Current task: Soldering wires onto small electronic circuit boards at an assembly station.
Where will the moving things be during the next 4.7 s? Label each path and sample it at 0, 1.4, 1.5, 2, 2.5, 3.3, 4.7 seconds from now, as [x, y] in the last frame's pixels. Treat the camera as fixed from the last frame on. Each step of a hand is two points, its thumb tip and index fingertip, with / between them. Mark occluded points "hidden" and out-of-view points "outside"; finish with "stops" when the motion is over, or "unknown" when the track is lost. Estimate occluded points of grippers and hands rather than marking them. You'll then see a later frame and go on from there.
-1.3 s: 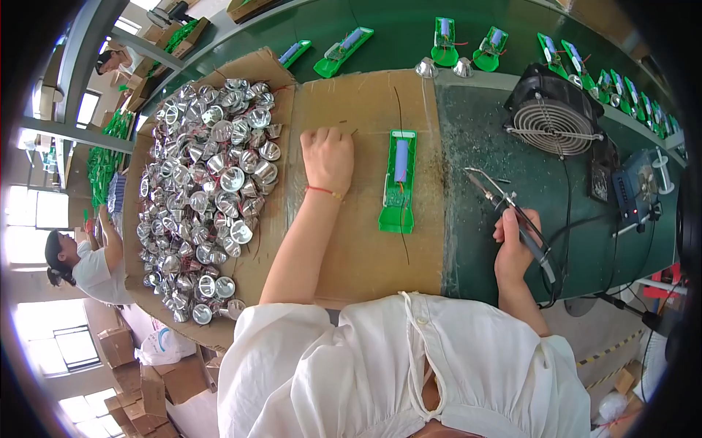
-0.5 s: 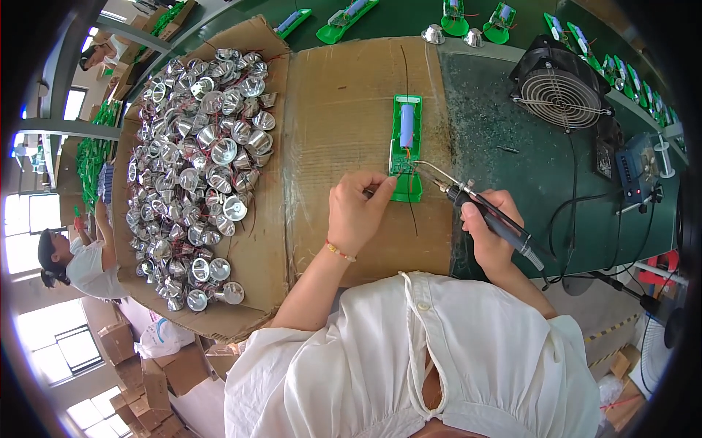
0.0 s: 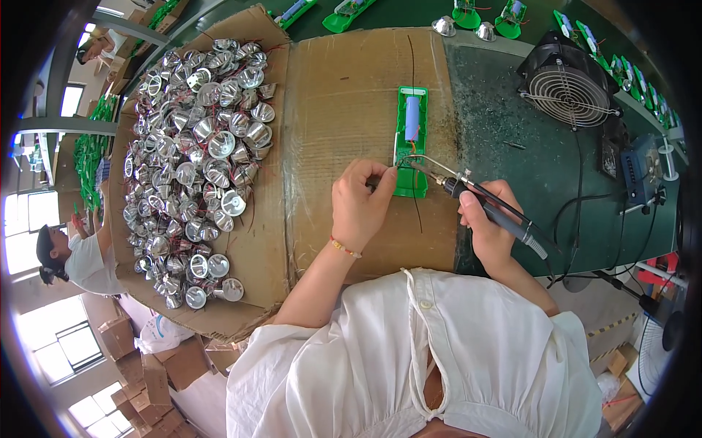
soldering iron with solder feeder: [490, 209] [495, 216] [496, 214] [512, 208] [522, 188] [526, 193] [524, 206]
green housing with battery and circuit board: [411, 142] [411, 142] [411, 142] [414, 139] [457, 2] stops
silver reflector cup with wires: [374, 182] [386, 188] [385, 186] [390, 180] [435, 17] stops
left hand: [392, 170]/[385, 177] [400, 175]/[393, 177] [398, 175]/[393, 178] [393, 177]/[387, 177] [416, 18]/[402, 12] [376, 142]/[345, 107] [269, 143]/[269, 143]
right hand: [465, 191]/[473, 194] [471, 200]/[478, 200] [471, 197]/[479, 199] [499, 189]/[502, 190] [508, 174]/[512, 179] [513, 175]/[516, 178] [510, 186]/[513, 186]

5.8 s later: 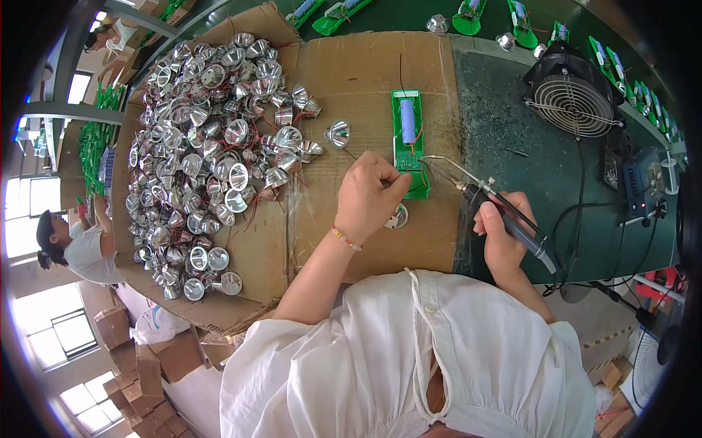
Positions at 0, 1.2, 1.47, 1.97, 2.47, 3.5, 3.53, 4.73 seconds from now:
soldering iron with solder feeder: [503, 219] [491, 209] [495, 210] [503, 213] [511, 217] [517, 207] [517, 208] [525, 227]
green housing with battery and circuit board: [342, 13] [342, 13] [342, 13] [342, 13] [342, 13] outside outside [416, 160]
silver reflector cup with wires: [396, 216] [395, 217] [394, 216] [392, 216] [393, 217] [439, 28] stops
silver reflector cup with wires: [338, 134] [338, 134] [338, 134] [338, 134] [338, 134] [338, 134] [338, 134] [346, 166]
left hand: [405, 177]/[397, 182] [399, 174]/[392, 179] [399, 174]/[390, 180] [398, 174]/[389, 182] [399, 174]/[389, 181] outside [393, 1]/outside [360, 155]/[357, 156]
right hand: [485, 203]/[493, 201] [465, 193]/[472, 194] [470, 192]/[475, 194] unknown

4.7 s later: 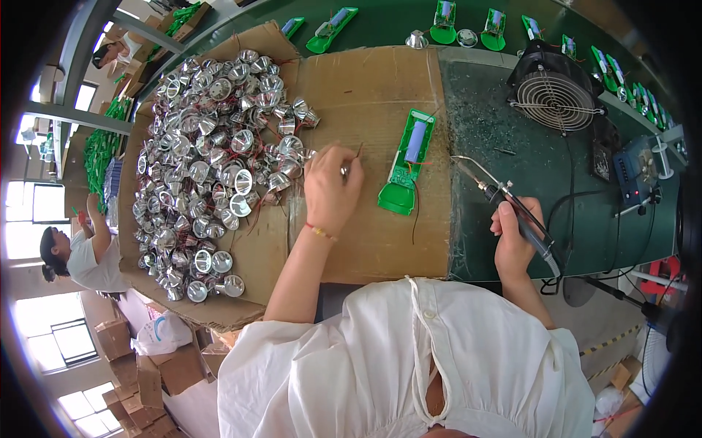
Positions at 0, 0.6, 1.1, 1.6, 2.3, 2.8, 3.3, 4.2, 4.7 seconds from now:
soldering iron with solder feeder: [518, 219] [481, 228] [476, 223] [483, 223] [484, 226] [491, 228] [517, 204] stops
green housing with battery and circuit board: [407, 161] [407, 161] [407, 161] [407, 161] [407, 161] [407, 161] [424, 128] [432, 18] [432, 18]
green housing with battery and circuit board: [331, 30] [331, 30] [331, 30] [331, 30] [331, 30] [331, 30] [331, 30] [397, 130] [398, 160]
silver reflector cup with wires: [343, 170] [362, 195] [366, 191] [366, 190] [374, 192] [374, 192] [412, 184] [412, 36] [412, 36]
left hand: [357, 159]/[354, 160] [384, 184]/[379, 186] [386, 180]/[378, 184] [386, 180]/[378, 185] [389, 179]/[380, 185] [389, 178]/[380, 184] [403, 168]/[400, 179] [404, 174]/[400, 134] [281, 135]/[265, 142]
right hand: [503, 201]/[506, 202] [456, 215]/[466, 213] [450, 208]/[459, 208] [459, 208]/[467, 208] [458, 211]/[465, 212] [467, 212]/[474, 211] [504, 190]/[507, 191] [501, 186]/[505, 191] [500, 184]/[503, 187]

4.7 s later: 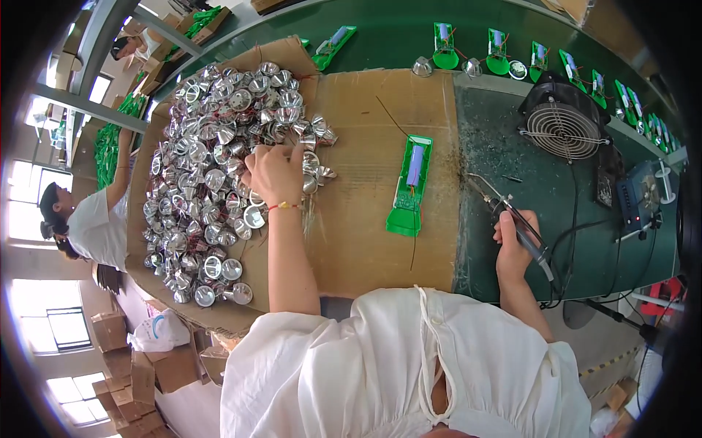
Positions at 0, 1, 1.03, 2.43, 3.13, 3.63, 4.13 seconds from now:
soldering iron with solder feeder: [518, 228] [491, 252] [490, 253] [484, 245] [483, 244] [478, 245] [515, 238]
left hand: [300, 150]/[284, 155] [398, 210]/[392, 210] [397, 210]/[392, 211] [398, 202]/[392, 210] [397, 202]/[390, 211] [395, 203]/[389, 213] [398, 213]/[389, 218]
right hand: [505, 210]/[508, 212] [467, 240]/[476, 239] [466, 240]/[475, 239] [462, 229]/[468, 230] [463, 228]/[468, 231] [454, 230]/[462, 233] [501, 221]/[504, 221]

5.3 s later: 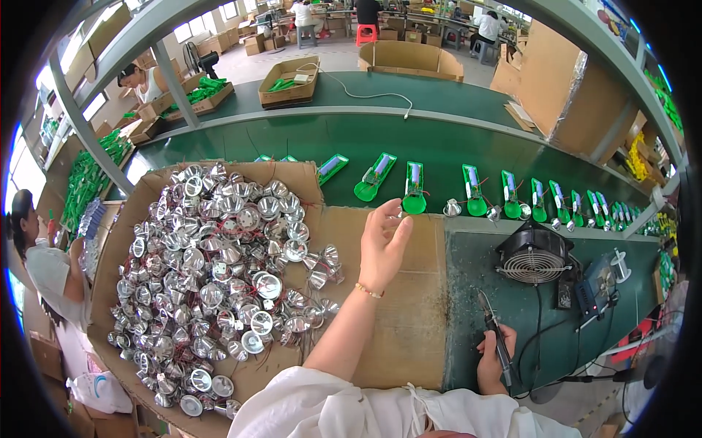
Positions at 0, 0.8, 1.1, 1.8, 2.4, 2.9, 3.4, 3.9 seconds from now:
soldering iron with solder feeder: [497, 339] [498, 340] [497, 341] [507, 327] [509, 322] [507, 323] stops
silver reflector cup with wires: [399, 214] [386, 212] [385, 215] hidden hidden hidden hidden [395, 202]
left hand: [408, 219]/[397, 201] [370, 203]/[377, 199] [355, 201]/[361, 199] [381, 199]/[382, 198] [389, 206]/[387, 205] [400, 212]/[397, 213] [399, 215]/[396, 217] [404, 221]/[400, 222]
right hand: [490, 332]/[496, 326] [488, 332]/[494, 322] [489, 332]/[495, 322] [503, 321]/[508, 310] [503, 321]/[509, 312] stops

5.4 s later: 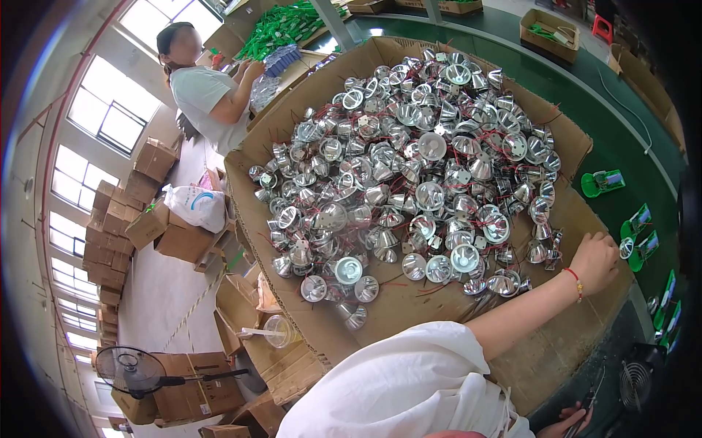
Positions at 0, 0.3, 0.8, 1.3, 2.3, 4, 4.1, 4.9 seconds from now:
soldering iron with solder feeder: [584, 414] [582, 415] [568, 419] [576, 418] [580, 414] [585, 411] [585, 411] [583, 406]
left hand: [610, 268]/[608, 261] [607, 269]/[606, 259] [595, 256]/[598, 242] [590, 263]/[591, 250] [590, 261]/[590, 249] [592, 263]/[594, 242] stops

